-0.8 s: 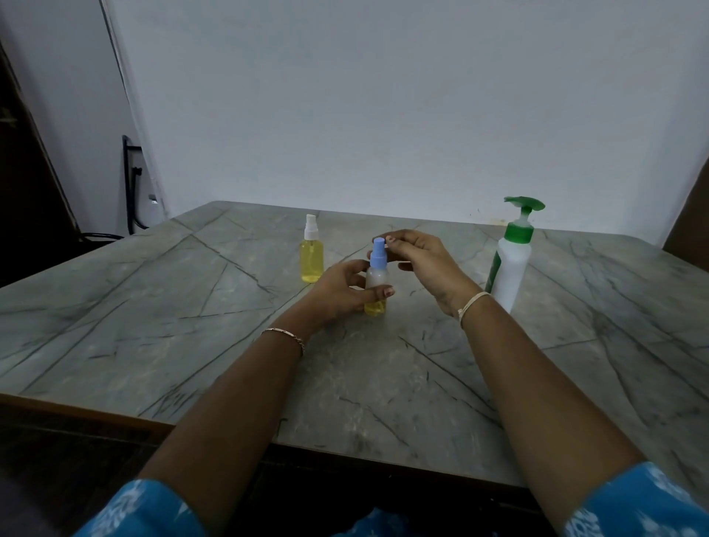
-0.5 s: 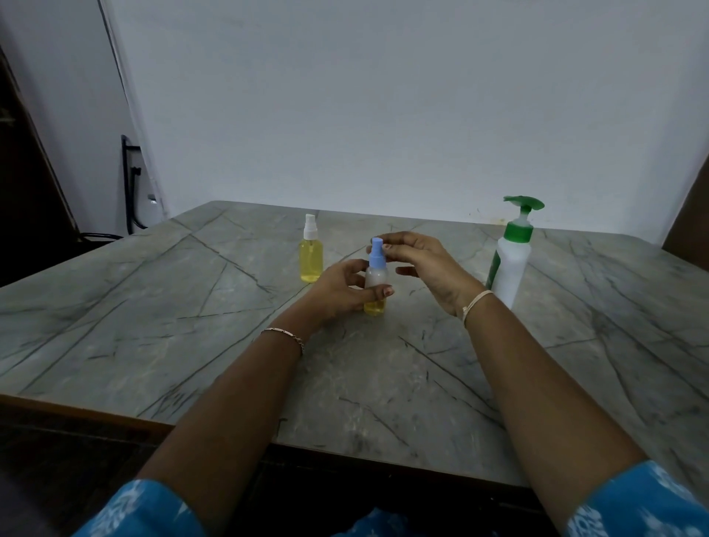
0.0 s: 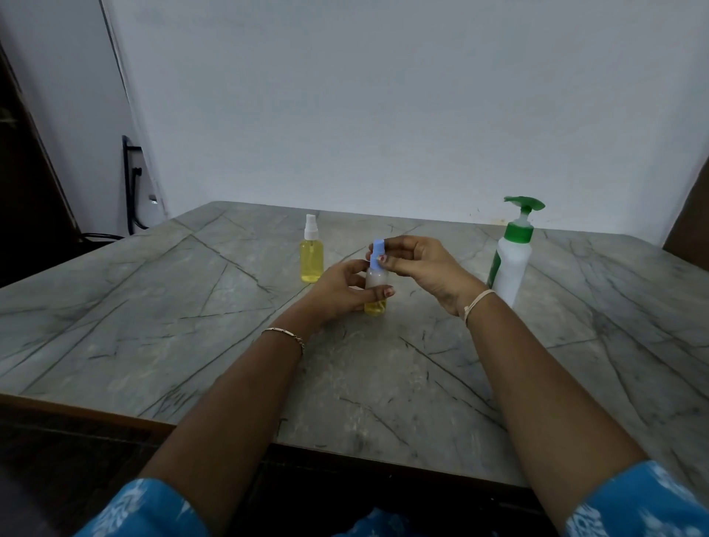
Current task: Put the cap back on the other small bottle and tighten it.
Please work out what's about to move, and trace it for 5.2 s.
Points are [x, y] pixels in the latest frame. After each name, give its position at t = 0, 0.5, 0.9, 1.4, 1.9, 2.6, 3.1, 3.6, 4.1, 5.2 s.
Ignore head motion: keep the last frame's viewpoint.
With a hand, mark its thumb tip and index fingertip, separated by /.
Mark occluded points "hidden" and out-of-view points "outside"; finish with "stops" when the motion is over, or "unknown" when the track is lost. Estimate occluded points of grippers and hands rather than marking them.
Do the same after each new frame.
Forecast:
small spray bottle with blue cap: [377, 279] [376, 279] [375, 280] [375, 279] [378, 278] [363, 261] [357, 254] stops
left hand: [394, 289]/[374, 263] [391, 302]/[383, 272] [386, 307]/[380, 284] [389, 300]/[375, 281] [394, 299]/[378, 281] [331, 263]/[314, 248] [327, 271]/[299, 251] [328, 268]/[303, 249] [322, 261]/[286, 230] [423, 287]/[416, 278]
right hand: [377, 260]/[373, 245] [376, 267]/[376, 246] [374, 261]/[371, 250] [367, 261]/[375, 243] [368, 275]/[377, 251] [354, 269]/[364, 248] [348, 261]/[359, 241] [347, 262]/[359, 240] [363, 271]/[371, 246] [475, 272]/[527, 259]

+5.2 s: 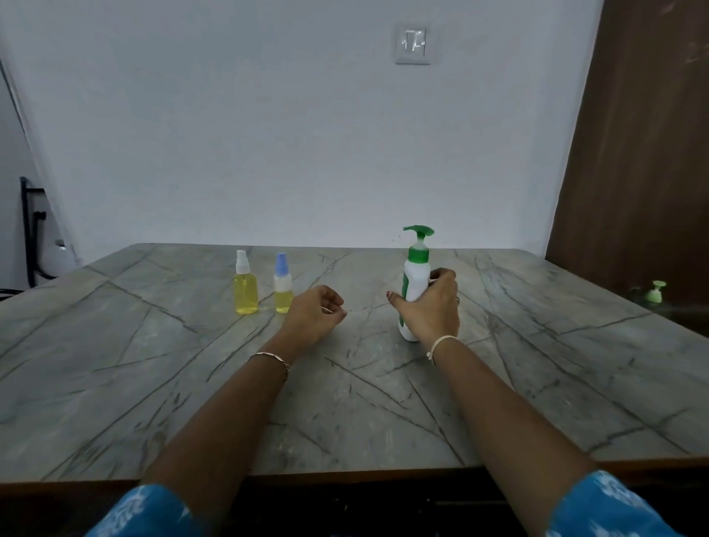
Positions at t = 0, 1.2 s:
white and green Dettol pump bottle: [415, 288] [358, 270]
right hand: [388, 292]/[429, 276] [350, 284]/[360, 264]

